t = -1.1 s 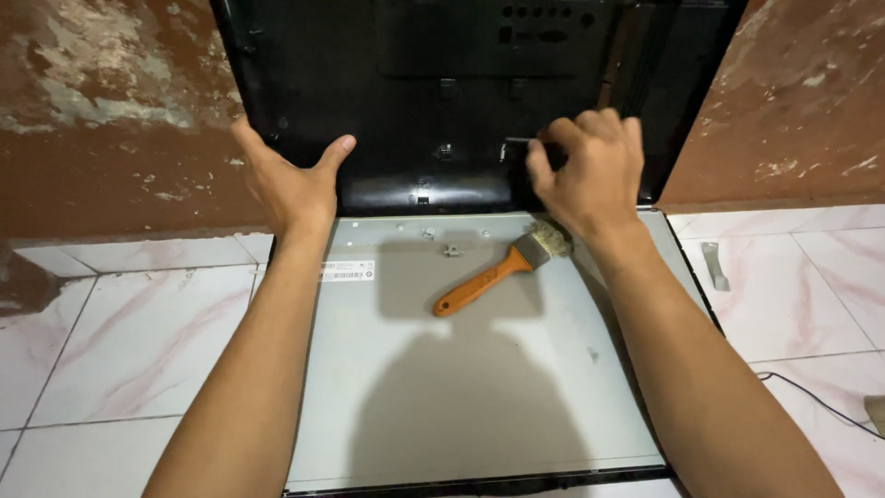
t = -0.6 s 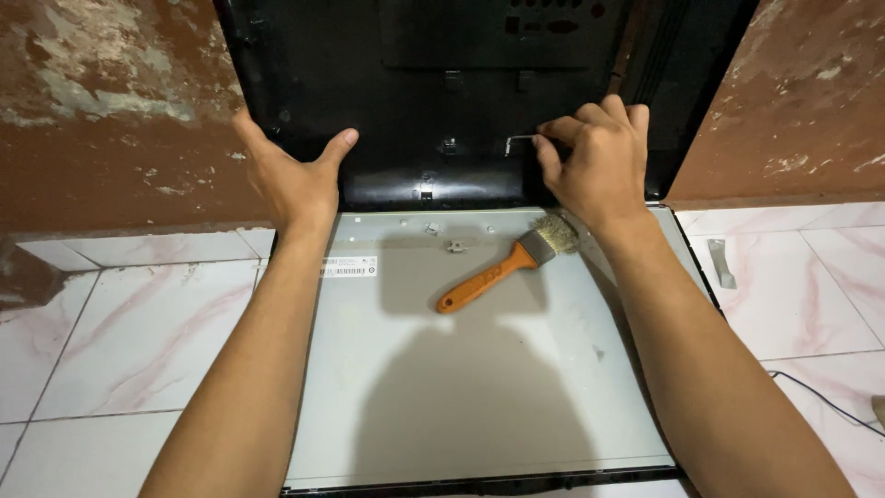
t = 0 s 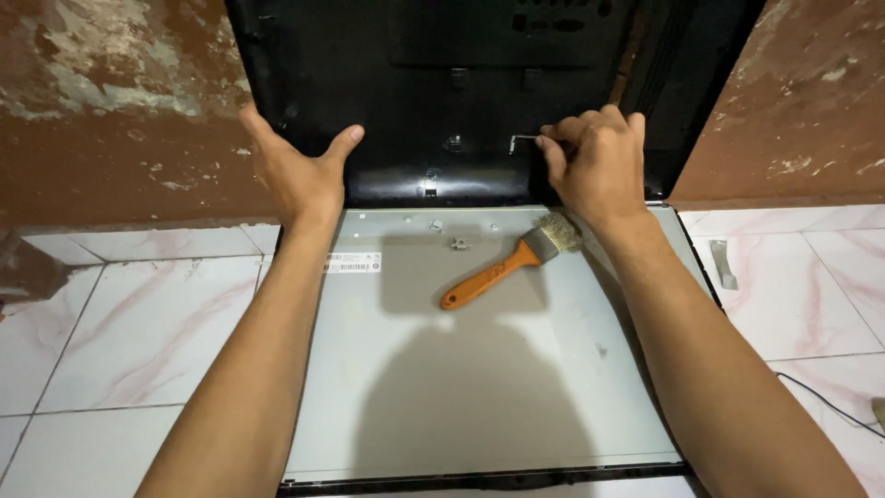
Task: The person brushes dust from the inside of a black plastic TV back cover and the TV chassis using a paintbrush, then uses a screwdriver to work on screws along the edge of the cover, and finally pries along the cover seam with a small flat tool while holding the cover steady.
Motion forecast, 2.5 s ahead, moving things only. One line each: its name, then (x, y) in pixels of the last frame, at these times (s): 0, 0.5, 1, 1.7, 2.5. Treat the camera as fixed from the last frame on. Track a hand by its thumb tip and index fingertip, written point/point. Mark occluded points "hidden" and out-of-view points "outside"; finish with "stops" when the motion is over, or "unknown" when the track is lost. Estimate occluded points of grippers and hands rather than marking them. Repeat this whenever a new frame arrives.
small screwdriver: (545, 137) (543, 137) (525, 145) (543, 162) (519, 160)
orange-handled paintbrush: (512, 261) (512, 261) (512, 261) (512, 261) (493, 267)
right hand: (543, 142)/(548, 136) (548, 136)/(550, 133) (529, 141)/(534, 144) (546, 170)/(552, 170) (511, 173)/(529, 176)

